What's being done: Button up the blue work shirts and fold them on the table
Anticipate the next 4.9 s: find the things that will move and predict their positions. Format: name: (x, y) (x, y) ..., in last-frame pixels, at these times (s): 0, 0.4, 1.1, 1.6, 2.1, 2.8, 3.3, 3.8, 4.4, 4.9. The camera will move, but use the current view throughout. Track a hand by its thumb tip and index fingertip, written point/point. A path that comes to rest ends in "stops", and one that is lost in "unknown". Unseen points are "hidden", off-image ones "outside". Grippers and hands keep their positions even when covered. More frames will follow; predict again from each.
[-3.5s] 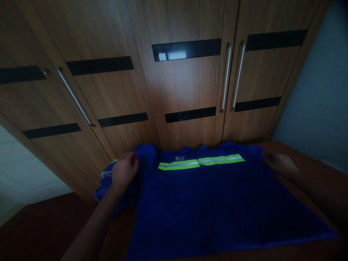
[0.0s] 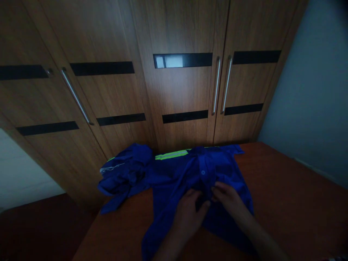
left hand: (208, 203)/(208, 197) (202, 193)/(203, 202) (199, 201)/(203, 208) unknown
right hand: (210, 187)/(213, 195) (206, 190)/(209, 197) (212, 208)/(205, 207) (209, 222)/(202, 198) (209, 221)/(202, 207) (213, 206)/(208, 207) (249, 191)/(242, 192) (213, 208)/(207, 197) (210, 199)/(204, 197) (212, 196)/(206, 192)

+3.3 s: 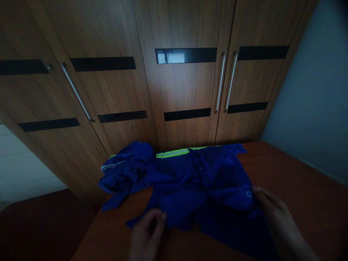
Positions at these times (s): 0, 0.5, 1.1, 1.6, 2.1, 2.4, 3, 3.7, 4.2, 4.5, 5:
right hand: (252, 191)/(245, 193) (215, 208)/(209, 197) (212, 198)/(206, 196) (214, 196)/(208, 191) (238, 173)/(233, 168) (236, 186)/(228, 181) (212, 168)/(210, 172) (208, 183)/(202, 180) (209, 180)/(203, 180) (208, 181)/(202, 178) (210, 172)/(206, 172)

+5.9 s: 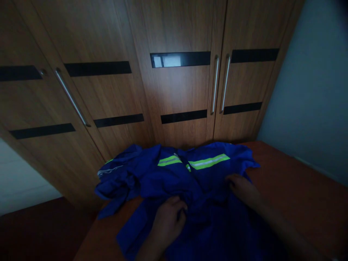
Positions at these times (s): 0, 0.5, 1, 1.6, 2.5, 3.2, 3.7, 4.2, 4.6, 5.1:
blue work shirt with reflective stripes: (202, 201) (202, 199) (202, 200) (200, 200) (199, 199) (199, 201) (197, 201) stops
left hand: (180, 214)/(189, 214) (208, 205)/(209, 200) (194, 193)/(204, 190) (188, 186)/(192, 180) (168, 203)/(178, 206) (193, 195)/(195, 191) (189, 194)/(195, 191) (187, 192)/(194, 191) (187, 195)/(194, 194) (188, 197)/(194, 199)
right hand: (234, 183)/(225, 179) (211, 192)/(209, 194) (207, 190)/(201, 191) (212, 176)/(206, 174) (217, 160)/(216, 167) (198, 192)/(199, 192) (209, 178)/(210, 183) (200, 192)/(192, 186) (198, 190)/(196, 192) (198, 193)/(196, 193)

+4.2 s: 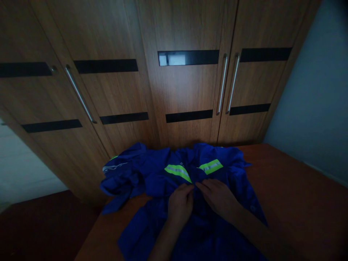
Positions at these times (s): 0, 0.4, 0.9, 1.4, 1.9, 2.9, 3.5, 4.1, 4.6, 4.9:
blue work shirt with reflective stripes: (198, 203) (199, 203) (199, 204) (199, 203) (200, 204) (201, 203) (200, 203) (201, 202) (203, 206) (212, 205)
left hand: (191, 192)/(198, 192) (190, 195)/(198, 195) (191, 197)/(198, 199) (191, 197)/(200, 193) (173, 187)/(178, 189) (195, 182)/(201, 179) (195, 184)/(203, 181) (145, 180)/(149, 175) (200, 234)/(185, 189) (214, 225)/(199, 184)
right hand: (204, 193)/(196, 186) (202, 191)/(199, 192) (202, 194)/(199, 194) (205, 186)/(198, 186) (240, 166)/(236, 167) (205, 178)/(200, 176) (204, 179)/(199, 177) (260, 166)/(257, 160) (219, 189)/(215, 183) unknown

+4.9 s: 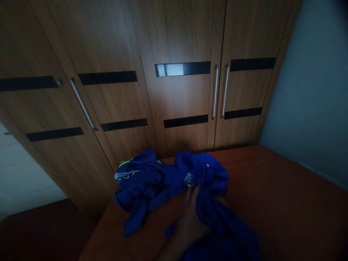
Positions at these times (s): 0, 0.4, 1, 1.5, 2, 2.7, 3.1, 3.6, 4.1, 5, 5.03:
blue work shirt with reflective stripes: (209, 207) (199, 197) (139, 175) (140, 190) (133, 189) (127, 188) stops
left hand: (211, 226)/(197, 186) (188, 188)/(188, 176) (131, 160)/(135, 147) (133, 174)/(142, 165) (134, 172)/(140, 157) (191, 187)/(191, 187) (177, 185)/(176, 181) (191, 194)/(197, 190) stops

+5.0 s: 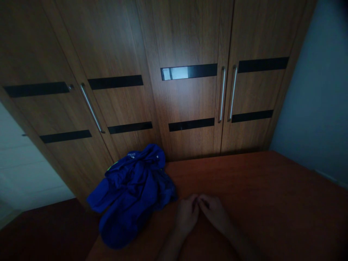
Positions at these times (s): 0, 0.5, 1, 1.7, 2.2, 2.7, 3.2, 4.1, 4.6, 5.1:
blue work shirt with reflective stripes: (131, 196) (131, 196) (131, 196) (131, 196) (131, 196) (131, 196) (140, 191) (211, 177) (230, 225) (228, 220)
left hand: (197, 203)/(204, 200) (197, 203)/(204, 199) (197, 203)/(205, 199) (198, 203)/(205, 198) (197, 203)/(205, 198) (170, 165)/(170, 153) (145, 170)/(140, 158) (184, 161)/(174, 147) (210, 185)/(204, 173) (169, 164)/(173, 161)
right hand: (201, 201)/(196, 205) (200, 200)/(196, 205) (200, 199)/(196, 205) (200, 199)/(196, 204) (200, 200)/(196, 205) (206, 195)/(202, 198) (207, 194)/(203, 197) (223, 157)/(211, 147) (216, 182)/(212, 180) (251, 167)/(242, 155)

